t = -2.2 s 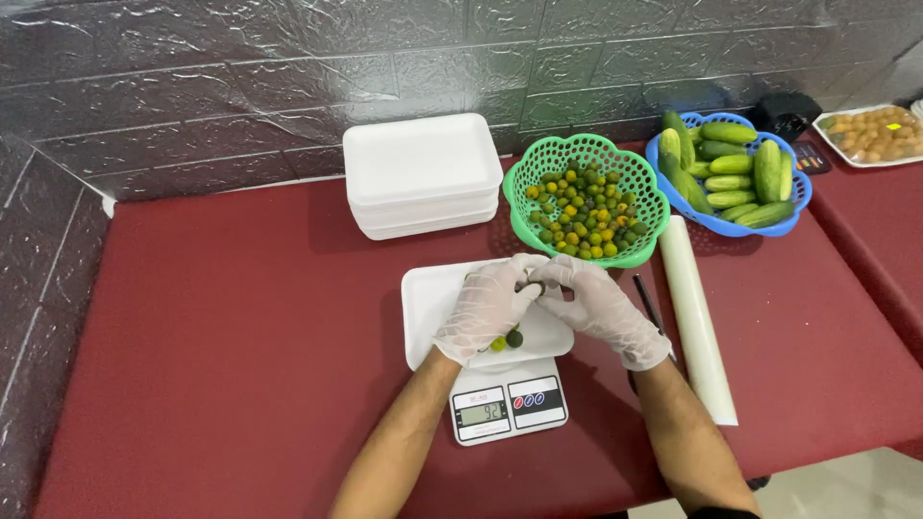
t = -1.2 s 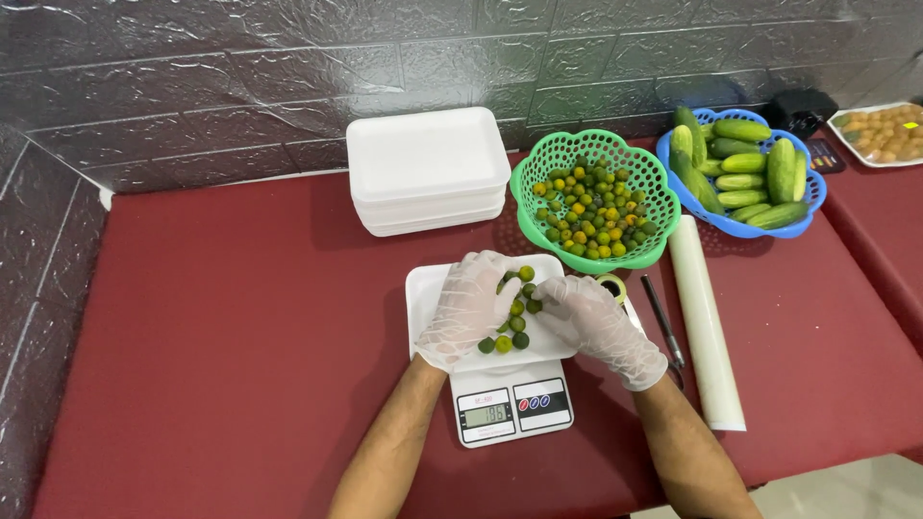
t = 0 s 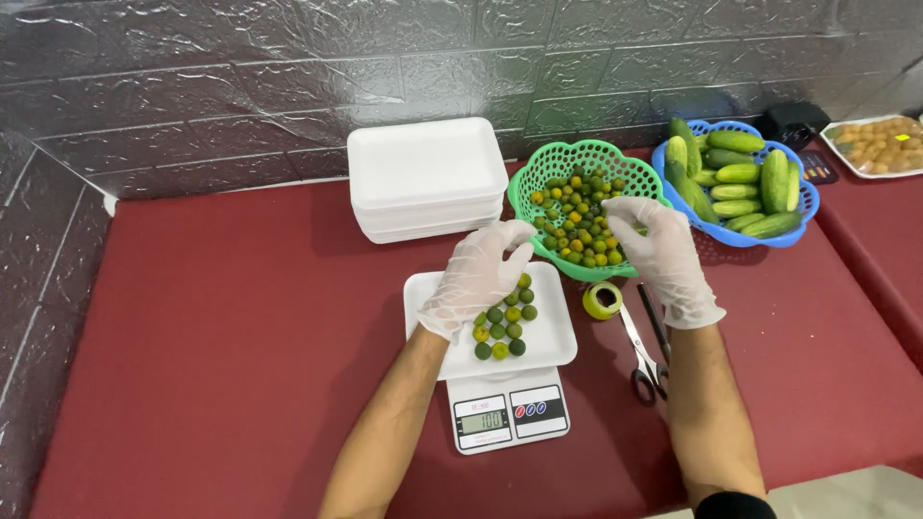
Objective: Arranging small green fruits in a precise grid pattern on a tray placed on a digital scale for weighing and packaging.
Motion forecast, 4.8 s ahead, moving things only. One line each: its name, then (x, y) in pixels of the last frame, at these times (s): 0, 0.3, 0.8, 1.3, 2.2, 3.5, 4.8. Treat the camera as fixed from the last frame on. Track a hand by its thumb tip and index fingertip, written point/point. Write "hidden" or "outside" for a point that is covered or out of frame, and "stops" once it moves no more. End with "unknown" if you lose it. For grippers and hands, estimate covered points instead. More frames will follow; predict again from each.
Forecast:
left hand: (536, 249)/(535, 235) (553, 228)/(557, 209) (568, 224)/(574, 217) (561, 215)/(569, 206) (557, 213)/(569, 202) (558, 213)/(567, 203) (549, 284)/(548, 264)
right hand: (605, 220)/(603, 203) (599, 210)/(596, 195) (620, 237)/(610, 223) (640, 195)/(634, 177) (618, 207)/(608, 195) (592, 203)/(588, 190) (542, 299)/(538, 276)

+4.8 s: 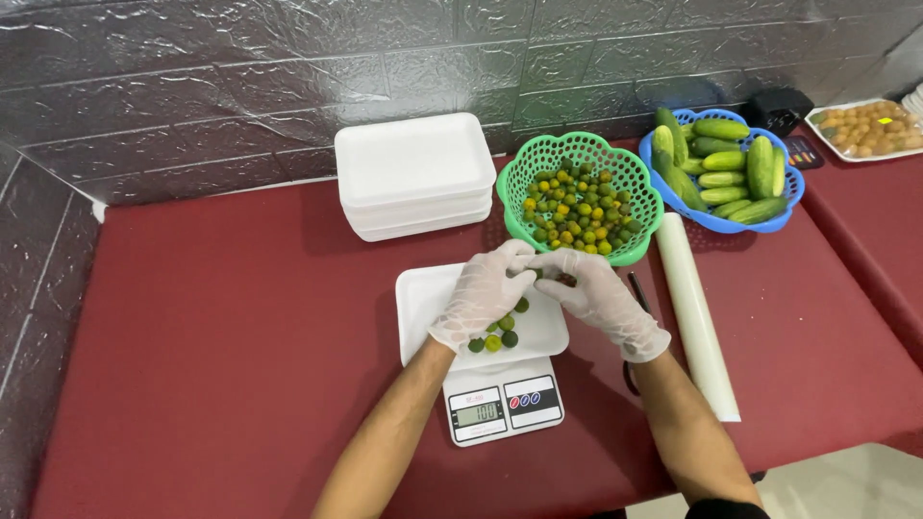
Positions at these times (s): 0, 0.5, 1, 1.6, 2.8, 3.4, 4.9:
left hand: (539, 275)/(539, 255) (518, 306)/(522, 280) (508, 299)/(515, 280) (507, 295)/(513, 276) (561, 223)/(568, 212) (568, 232)/(575, 222) (517, 332)/(530, 300)
right hand: (533, 290)/(529, 268) (534, 321)/(527, 303) (531, 331)/(528, 317) (532, 332)/(531, 315) (604, 202)/(596, 192) (591, 226)/(585, 205) (533, 349)/(530, 334)

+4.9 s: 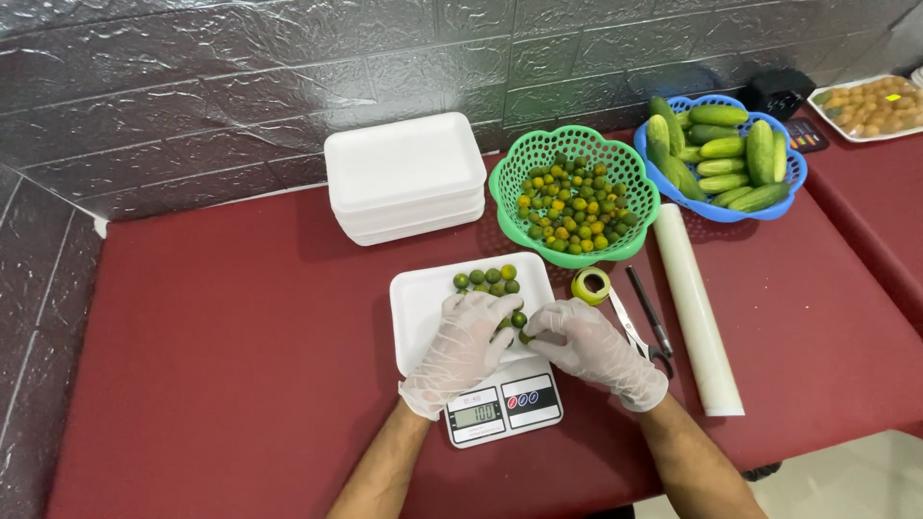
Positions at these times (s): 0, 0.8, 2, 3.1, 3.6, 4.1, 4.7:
small yellow-green citrus fruit: hidden hidden hidden hidden hidden (543, 252) (528, 267)
left hand: (511, 332)/(523, 299) (499, 316)/(508, 289) (499, 312)/(506, 289) (549, 227)/(557, 212) (544, 222)/(554, 206) (536, 255)/(536, 241) (518, 270)/(522, 269)
right hand: (528, 349)/(525, 334) (530, 349)/(530, 333) (521, 351)/(528, 330) (577, 210)/(577, 194) (566, 216)/(566, 194) (535, 265)/(532, 240) (527, 280)/(523, 262)

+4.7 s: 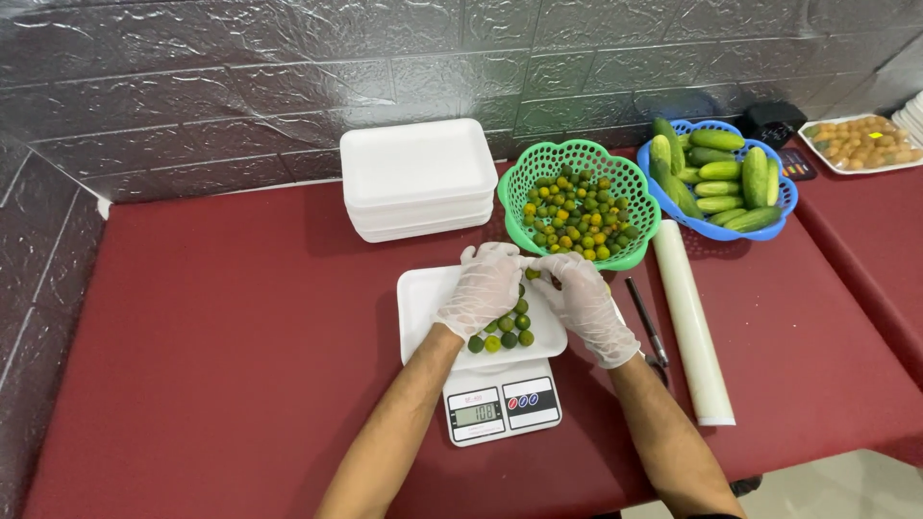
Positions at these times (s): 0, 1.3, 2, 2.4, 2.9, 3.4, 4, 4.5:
small green citrus fruit: hidden hidden hidden hidden hidden (572, 213) (549, 272) (536, 286)
left hand: (523, 275)/(526, 274) (518, 270)/(521, 263) (550, 231)/(560, 212) (566, 223)/(573, 207) (572, 220)/(580, 205) (564, 218)/(571, 209) (540, 273)/(543, 269) (526, 289)/(522, 281)
right hand: (533, 284)/(530, 267) (534, 288)/(529, 269) (617, 198)/(616, 182) (587, 208)/(584, 193) (586, 205)/(585, 188) (569, 226)/(574, 201) (547, 283)/(548, 263) (540, 296)/(536, 277)

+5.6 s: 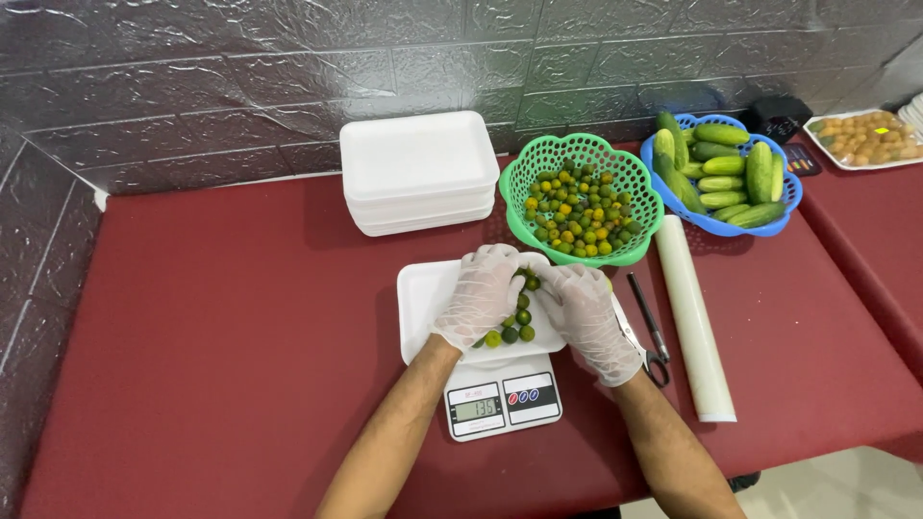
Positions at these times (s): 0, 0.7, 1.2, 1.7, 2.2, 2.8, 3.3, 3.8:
small green citrus fruit: hidden hidden hidden hidden hidden (575, 229) (543, 275) (541, 297)
small yellowish citrus fruit: hidden hidden hidden hidden hidden (610, 245) (583, 286) hidden
left hand: (522, 283)/(524, 272) (550, 249)/(552, 230) (588, 225)/(594, 204) (596, 227)/(601, 216) (592, 218)/(597, 194) (575, 235)/(576, 220) (542, 282)/(544, 269) (540, 302)/(540, 292)
right hand: (538, 294)/(533, 267) (596, 232)/(590, 209) (620, 209)/(617, 194) (617, 222)/(612, 207) (612, 207)/(611, 184) (579, 241)/(580, 217) (545, 285)/(548, 263) (541, 308)/(541, 292)

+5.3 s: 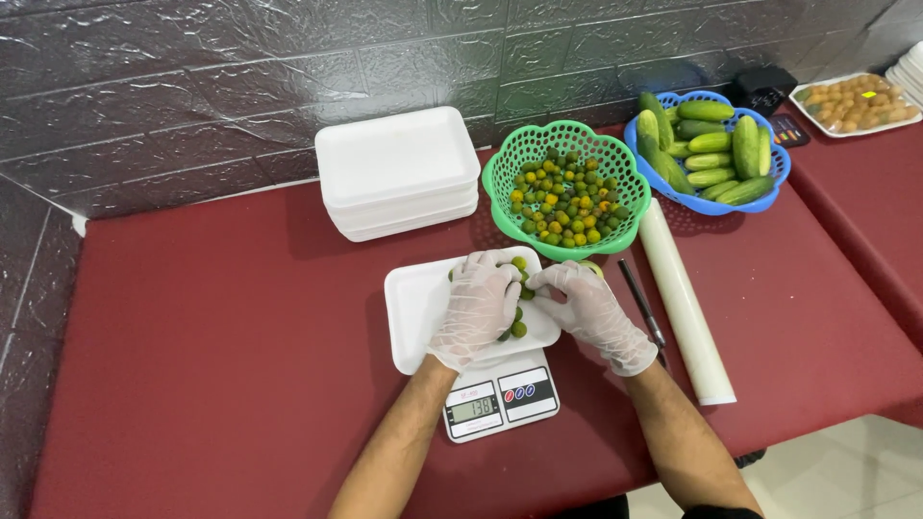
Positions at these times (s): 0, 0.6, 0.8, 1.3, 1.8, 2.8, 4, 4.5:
small green citrus fruit: hidden hidden hidden hidden hidden hidden (539, 277) (533, 302)
left hand: (519, 290)/(516, 288) (549, 245)/(547, 237) (562, 224)/(564, 214) (569, 212)/(575, 197) (550, 210)/(562, 186) (563, 199)/(574, 190) (539, 284)/(536, 274) (529, 309)/(527, 298)
right hand: (531, 305)/(530, 289) (576, 235)/(575, 223) (634, 199)/(629, 183) (607, 192)/(600, 178) (597, 195)/(571, 187) (580, 202)/(579, 187) (539, 290)/(537, 264) (531, 314)/(531, 294)

